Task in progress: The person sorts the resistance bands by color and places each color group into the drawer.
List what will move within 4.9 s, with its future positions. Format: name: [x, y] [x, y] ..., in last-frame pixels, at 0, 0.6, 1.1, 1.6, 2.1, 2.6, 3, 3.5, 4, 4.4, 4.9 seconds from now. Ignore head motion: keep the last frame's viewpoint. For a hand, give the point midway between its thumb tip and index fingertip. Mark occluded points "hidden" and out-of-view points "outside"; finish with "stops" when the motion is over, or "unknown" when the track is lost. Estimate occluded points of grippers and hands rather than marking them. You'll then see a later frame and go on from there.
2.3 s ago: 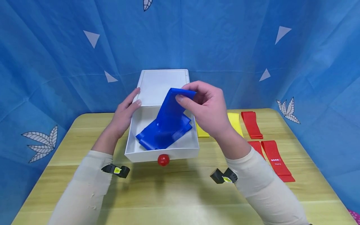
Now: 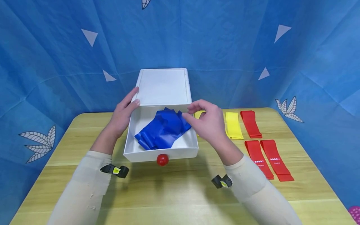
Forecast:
blue resistance band: [163, 128] [163, 128] [163, 128] [163, 128] [163, 128] [163, 128] [163, 128] [161, 124] [161, 120] [161, 117] [162, 114]
white drawer with red knob: [161, 136] [161, 136] [161, 136] [161, 136] [161, 136] [162, 136] [161, 135] [160, 132] [160, 128] [160, 126] [160, 123]
right hand: [187, 112] [190, 128] [176, 161] [169, 165] [166, 164] [164, 163] [163, 161] [163, 156] [163, 149] [162, 144] [162, 137]

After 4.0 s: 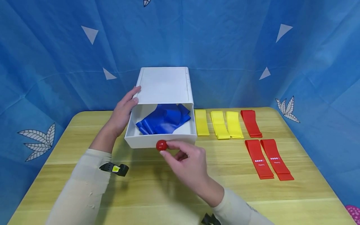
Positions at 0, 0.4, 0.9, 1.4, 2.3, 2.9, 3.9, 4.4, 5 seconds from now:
blue resistance band: [163, 119] [163, 116] [163, 113] [163, 109] hidden hidden hidden hidden hidden
white drawer with red knob: [161, 127] [161, 125] [161, 122] [162, 119] [163, 114] stops
right hand: [164, 148] [163, 143] [163, 136] [163, 129] [165, 118] [166, 115] [168, 129] stops

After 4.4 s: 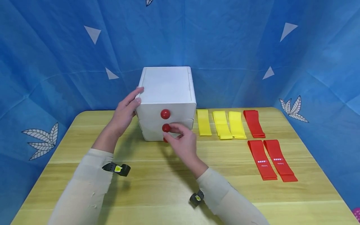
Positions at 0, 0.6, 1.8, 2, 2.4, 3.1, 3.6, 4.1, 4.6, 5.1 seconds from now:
white drawer with red knob: [167, 126] [167, 127] [165, 131] [165, 132] [165, 134] [164, 138] [165, 141] [166, 145] stops
right hand: [167, 129] [167, 128] [166, 137] [166, 139] [165, 145] [164, 154] [165, 162] [166, 170] [167, 174] [176, 178]

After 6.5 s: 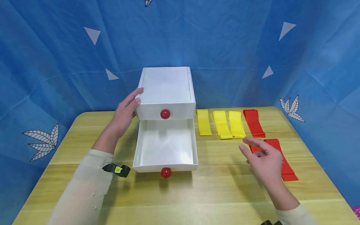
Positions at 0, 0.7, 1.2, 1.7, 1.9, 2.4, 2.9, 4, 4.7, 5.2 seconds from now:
red resistance band: [255, 146] [255, 146] [255, 146] [255, 146] [255, 146] [262, 159] [264, 160] [259, 158] [241, 142] hidden
right hand: [242, 142] [254, 133] [256, 136] [257, 139] [256, 140] [256, 142] [256, 144] [257, 142] [251, 135] [241, 125]

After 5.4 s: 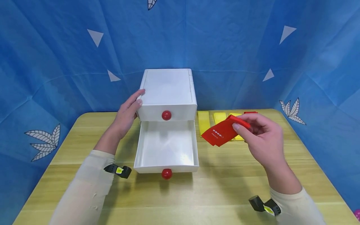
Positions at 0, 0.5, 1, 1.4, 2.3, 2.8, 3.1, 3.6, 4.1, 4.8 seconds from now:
red resistance band: [222, 131] [195, 128] [167, 139] [158, 146] [165, 146] [167, 146] [168, 146] [170, 145] stops
right hand: [237, 121] [211, 116] [176, 128] [164, 134] [170, 132] [174, 133] [176, 134] [181, 131] [193, 128] [235, 131]

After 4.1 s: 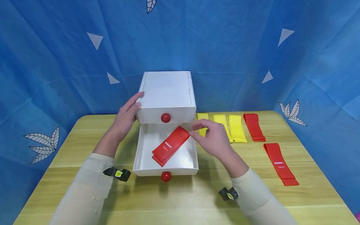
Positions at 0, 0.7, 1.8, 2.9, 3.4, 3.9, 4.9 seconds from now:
red resistance band: [281, 164] [281, 164] [281, 164] [281, 165] [281, 166] [275, 161] [259, 143]
right hand: [193, 130] [234, 133] [264, 137] [273, 146] [276, 148] [278, 146] [272, 134]

